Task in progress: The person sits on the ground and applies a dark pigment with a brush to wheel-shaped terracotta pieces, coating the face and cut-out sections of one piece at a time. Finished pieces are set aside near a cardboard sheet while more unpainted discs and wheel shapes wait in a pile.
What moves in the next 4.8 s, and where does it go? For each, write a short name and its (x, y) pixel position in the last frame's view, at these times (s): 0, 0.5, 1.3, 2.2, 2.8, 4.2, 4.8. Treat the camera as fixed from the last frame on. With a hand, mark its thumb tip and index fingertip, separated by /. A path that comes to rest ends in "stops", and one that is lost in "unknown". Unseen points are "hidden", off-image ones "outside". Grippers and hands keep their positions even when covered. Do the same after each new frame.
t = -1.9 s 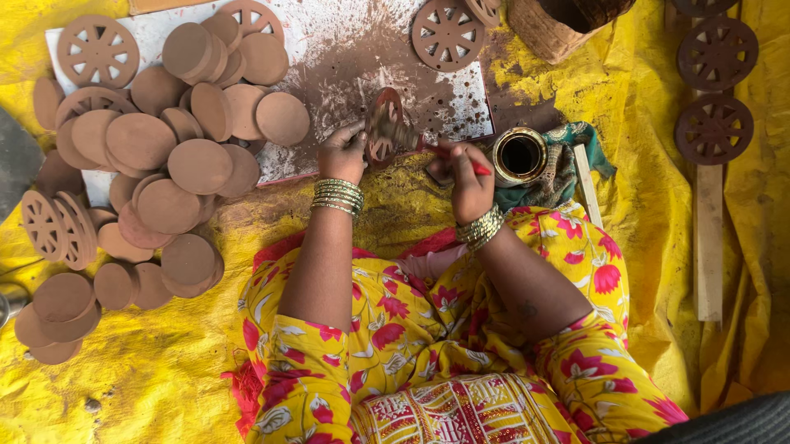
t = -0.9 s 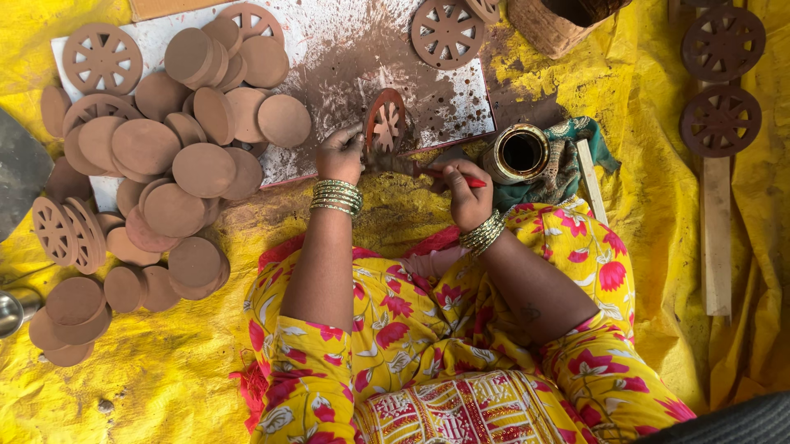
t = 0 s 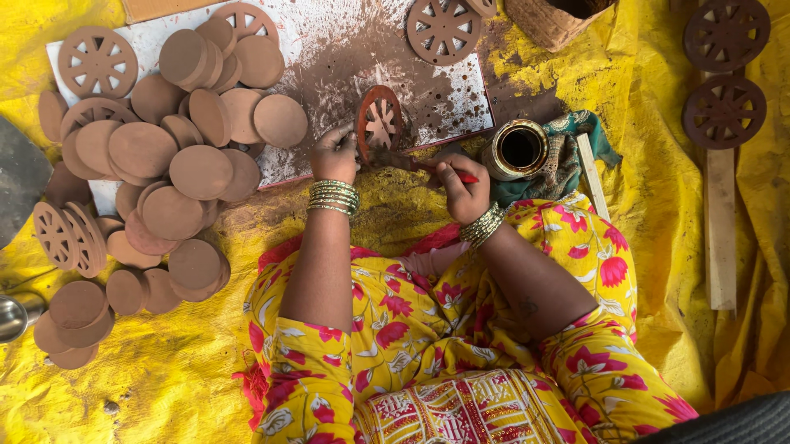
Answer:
red-handled paintbrush: (422, 166) (421, 160) (427, 158) (429, 151) (420, 158) stops
right hand: (443, 164)/(429, 165) (438, 159)/(425, 160) (445, 167)/(433, 162) (441, 164)/(433, 156) (427, 171)/(422, 156) stops

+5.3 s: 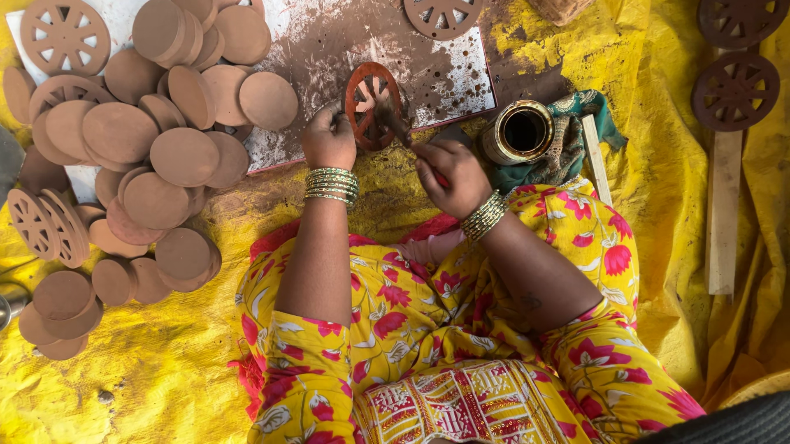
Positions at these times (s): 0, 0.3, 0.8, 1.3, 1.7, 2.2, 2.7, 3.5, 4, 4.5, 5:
red-handled paintbrush: (412, 149) (419, 150) (420, 152) (425, 163) (412, 158) (418, 168) (532, 138) (536, 139) (563, 137) (555, 137) (549, 145)
left hand: (343, 116)/(338, 104) (342, 116)/(339, 105) (341, 117)/(339, 106) (341, 117)/(338, 104) (341, 116)/(337, 105) (342, 116)/(339, 104) (373, 121)/(355, 81) (343, 125)/(307, 85) (338, 122)/(308, 85) (338, 124)/(312, 89) (338, 123)/(312, 89)
right hand: (420, 164)/(416, 146) (425, 170)/(420, 153) (427, 170)/(423, 153) (428, 179)/(428, 168) (420, 180)/(417, 168) (420, 184)/(410, 167) (533, 154)/(534, 134) (535, 140)/(534, 136) (581, 143)/(576, 133) (565, 140)/(568, 134) (563, 143)/(560, 139)

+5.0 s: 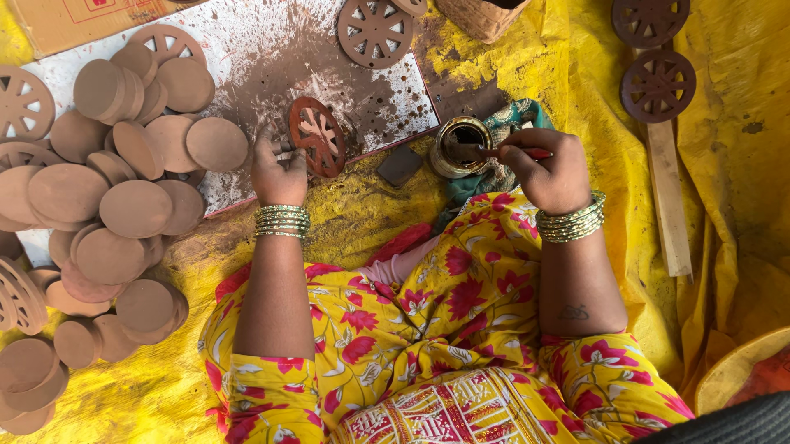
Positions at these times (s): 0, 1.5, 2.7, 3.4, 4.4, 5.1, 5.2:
red-handled paintbrush: (496, 153) (514, 145) (530, 135) (544, 116) (362, 165) (362, 171) (367, 172)
left hand: (299, 154)/(269, 125) (301, 154)/(274, 126) (309, 148)/(294, 124) (318, 143)/(301, 121) (298, 151)/(291, 137) stops
right hand: (508, 150)/(505, 146) (534, 140)/(527, 139) (548, 125)/(542, 126) (581, 111)/(567, 113) (376, 180)/(370, 166) (379, 195)/(371, 174) (382, 194)/(374, 171)

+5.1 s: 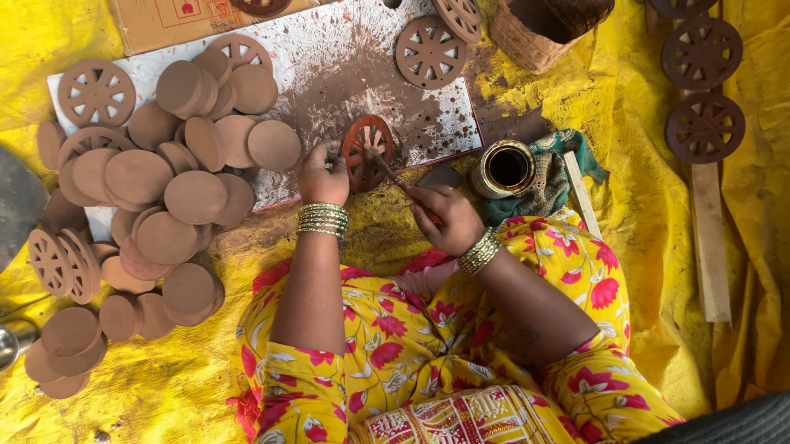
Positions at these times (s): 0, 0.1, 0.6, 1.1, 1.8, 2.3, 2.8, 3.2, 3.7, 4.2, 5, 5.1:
red-handled paintbrush: (400, 184) (405, 185) (398, 180) (411, 163) (407, 182) (411, 169) (421, 163) (409, 184) (410, 181) (405, 184) (398, 185) (393, 191)
right hand: (414, 209)/(408, 187) (417, 209)/(412, 186) (410, 210)/(407, 183) (419, 185)/(417, 163) (418, 200)/(413, 181) (423, 190)/(419, 169) (427, 178)/(429, 158) (419, 199)/(415, 184) (420, 196)/(416, 178) (417, 205)/(411, 183) (406, 201)/(401, 180) (406, 211)/(399, 190)

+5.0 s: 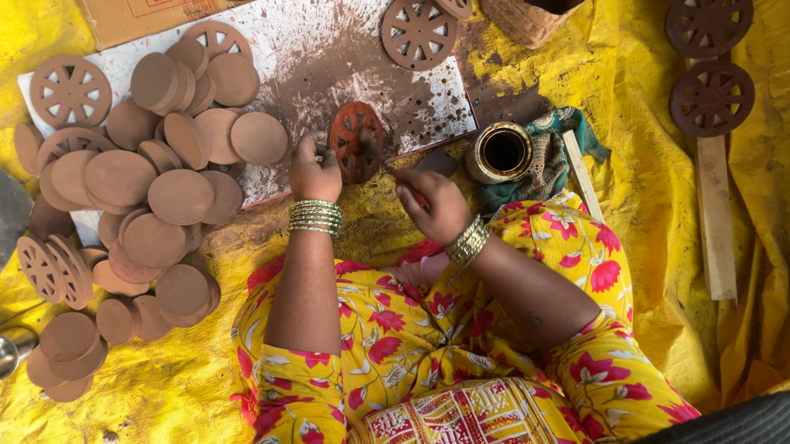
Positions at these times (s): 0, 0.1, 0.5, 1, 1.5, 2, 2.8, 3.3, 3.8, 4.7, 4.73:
right hand: (401, 189)/(395, 168) (401, 200)/(394, 178) (400, 195)/(395, 174) (397, 205)/(391, 183) (410, 187)/(404, 170) (412, 183)/(406, 167) (410, 183)/(406, 162) (409, 186)/(403, 166) (403, 206)/(394, 184) (398, 192)/(390, 165) (399, 189)/(392, 161)

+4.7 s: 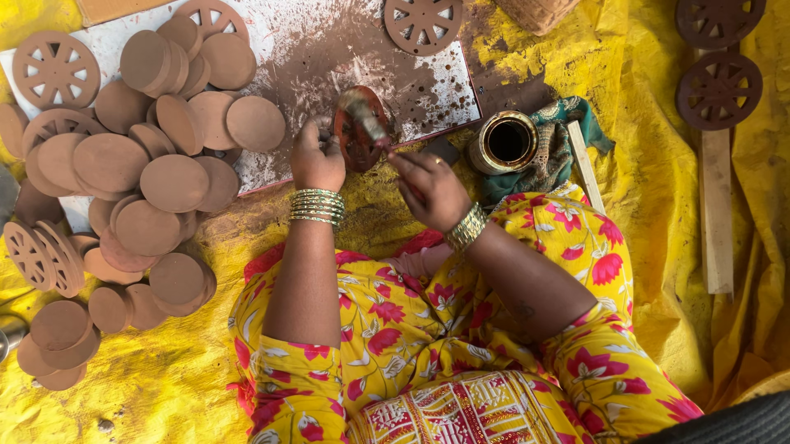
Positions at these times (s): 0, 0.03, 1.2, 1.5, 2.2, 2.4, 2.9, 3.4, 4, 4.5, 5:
terracotta wheel with cut-outs: (360, 128) (360, 129) (358, 127) (359, 129) (359, 128) (360, 128) (359, 130) (358, 130) (375, 118) (375, 132) (372, 148)
red-handled paintbrush: (388, 147) (391, 147) (395, 172) (381, 173) (396, 182) (390, 193) (395, 184) (399, 186) (474, 154) (477, 111) (559, 133)
left hand: (332, 140)/(327, 122) (332, 140)/(326, 122) (333, 137)/(329, 121) (325, 134)/(328, 122) (332, 140)/(329, 125) (334, 134)/(333, 119) (332, 132)/(332, 116) (331, 142)/(328, 130) (363, 125)/(357, 104) (358, 140)/(368, 125) (352, 144)/(351, 127)
right hand: (398, 182)/(390, 154) (400, 179)/(393, 150) (408, 195)/(401, 172) (394, 208)/(389, 179) (412, 213)/(404, 188) (407, 217)/(397, 194) (413, 206)/(403, 185) (416, 210)/(407, 187) (478, 164)/(465, 145) (509, 124)/(490, 104) (576, 130)/(563, 126)

